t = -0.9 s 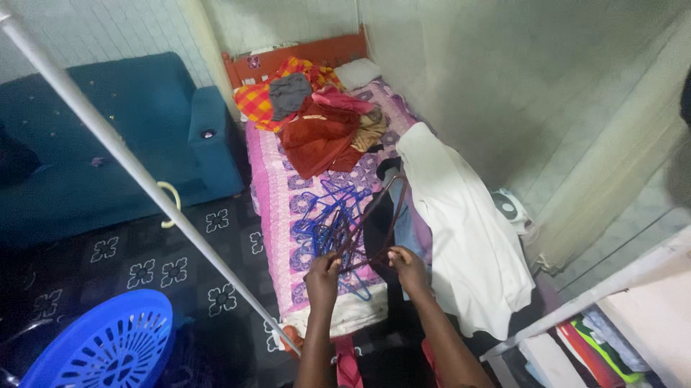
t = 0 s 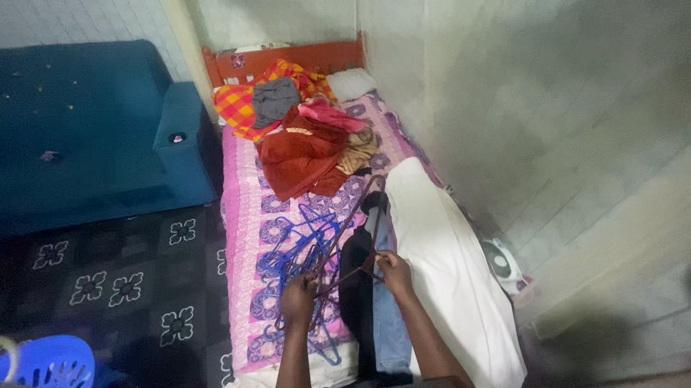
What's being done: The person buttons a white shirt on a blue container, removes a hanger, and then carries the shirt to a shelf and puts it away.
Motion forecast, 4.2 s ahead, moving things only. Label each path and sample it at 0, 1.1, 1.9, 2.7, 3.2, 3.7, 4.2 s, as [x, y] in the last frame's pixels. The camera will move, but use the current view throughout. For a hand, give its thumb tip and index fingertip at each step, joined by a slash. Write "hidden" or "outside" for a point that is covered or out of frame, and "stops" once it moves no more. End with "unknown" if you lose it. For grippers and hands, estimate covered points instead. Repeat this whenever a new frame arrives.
dark brown clothes hanger: [343, 250] [327, 252] [346, 243] hidden hidden hidden hidden
left hand: [315, 283]/[311, 280] [328, 252]/[323, 257] [367, 251]/[358, 257] [456, 269]/[455, 286] outside outside outside
right hand: [378, 259]/[377, 256] [378, 257]/[386, 250] [424, 290]/[426, 292] [470, 341]/[472, 345] outside outside outside

